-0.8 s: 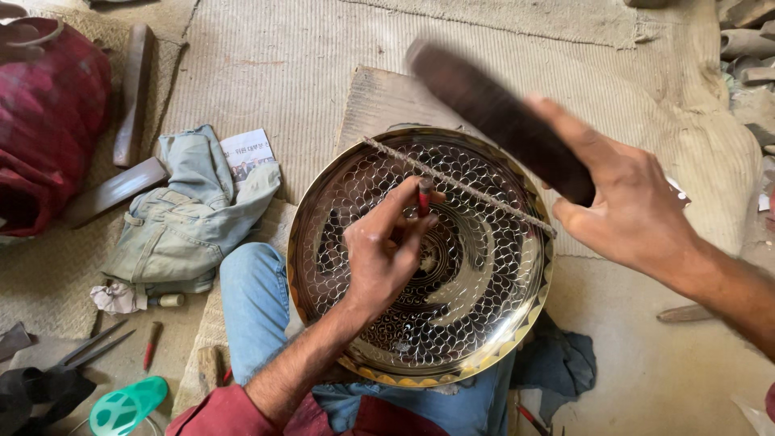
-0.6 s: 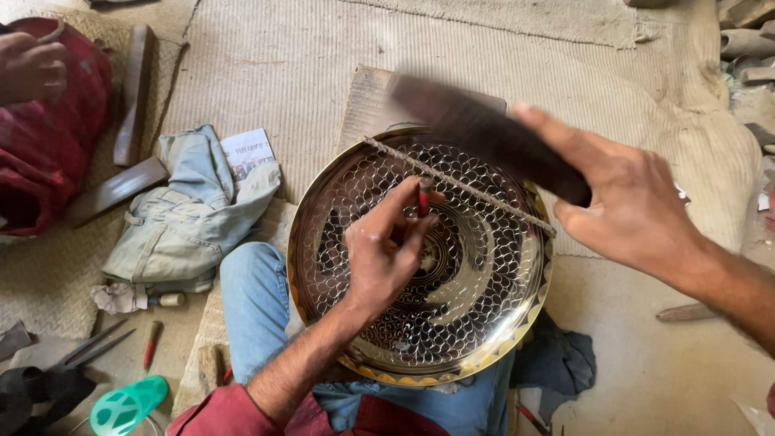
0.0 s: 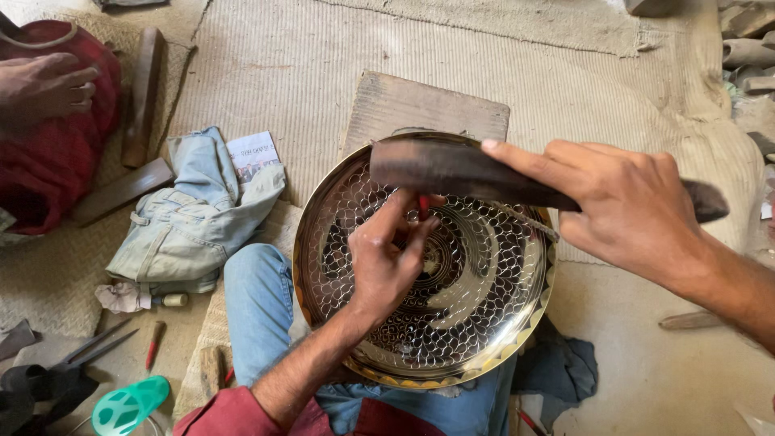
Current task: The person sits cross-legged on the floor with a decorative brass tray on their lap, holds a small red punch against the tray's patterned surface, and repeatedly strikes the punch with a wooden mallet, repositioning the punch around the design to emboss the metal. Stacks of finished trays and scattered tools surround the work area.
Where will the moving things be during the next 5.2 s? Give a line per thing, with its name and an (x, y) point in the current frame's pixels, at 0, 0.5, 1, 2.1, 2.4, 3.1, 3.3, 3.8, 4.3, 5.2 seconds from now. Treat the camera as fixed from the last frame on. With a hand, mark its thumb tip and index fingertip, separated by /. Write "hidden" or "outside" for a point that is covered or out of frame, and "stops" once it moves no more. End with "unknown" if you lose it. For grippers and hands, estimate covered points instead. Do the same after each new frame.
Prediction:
dark wooden mallet: (533, 182) (515, 160) (501, 140) (496, 140) (499, 157) (524, 168) (497, 145) (522, 176) (510, 168) (495, 157)
small red punch: (424, 205) (420, 201) (419, 203) (417, 204) (413, 203) (411, 204) (412, 205) (411, 209) stops
left hand: (430, 218)/(431, 187) (429, 219)/(423, 182) (427, 214)/(420, 180) (427, 221)/(415, 184) (421, 216)/(412, 179) (417, 212)/(409, 179) (421, 216)/(411, 182) (420, 219)/(412, 193) (419, 218)/(402, 178) (419, 220)/(402, 182)
right hand: (559, 188)/(504, 142) (561, 188)/(503, 124) (549, 188)/(494, 119) (545, 181)/(495, 124) (537, 190)/(486, 115) (554, 176)/(494, 120) (548, 179)/(492, 108) (537, 177)/(481, 124) (540, 192)/(480, 136) (531, 187)/(473, 119)

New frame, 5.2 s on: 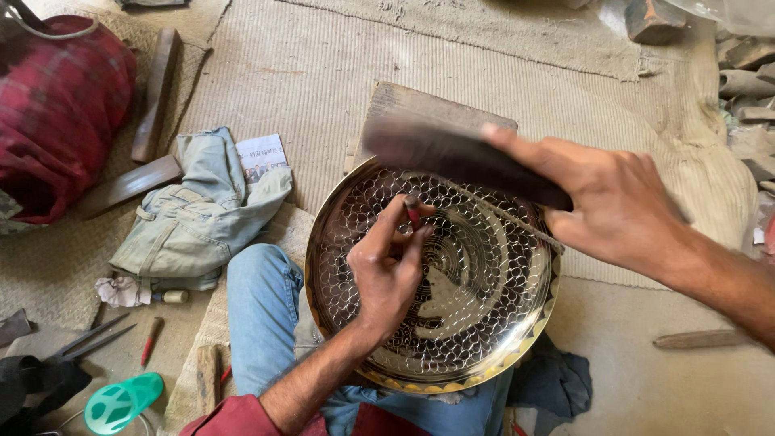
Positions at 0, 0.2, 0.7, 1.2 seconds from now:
dark wooden mallet: (503, 170) (521, 186) (641, 272) (579, 403)
small red punch: (413, 216) (414, 216) (392, 221) (454, 258)
left hand: (425, 228)/(410, 190) (423, 232)/(407, 191) (403, 237)/(397, 205) (446, 276)/(470, 242)
right hand: (535, 201)/(483, 133) (532, 207)/(480, 145) (560, 293)/(596, 279) (500, 403)/(546, 386)

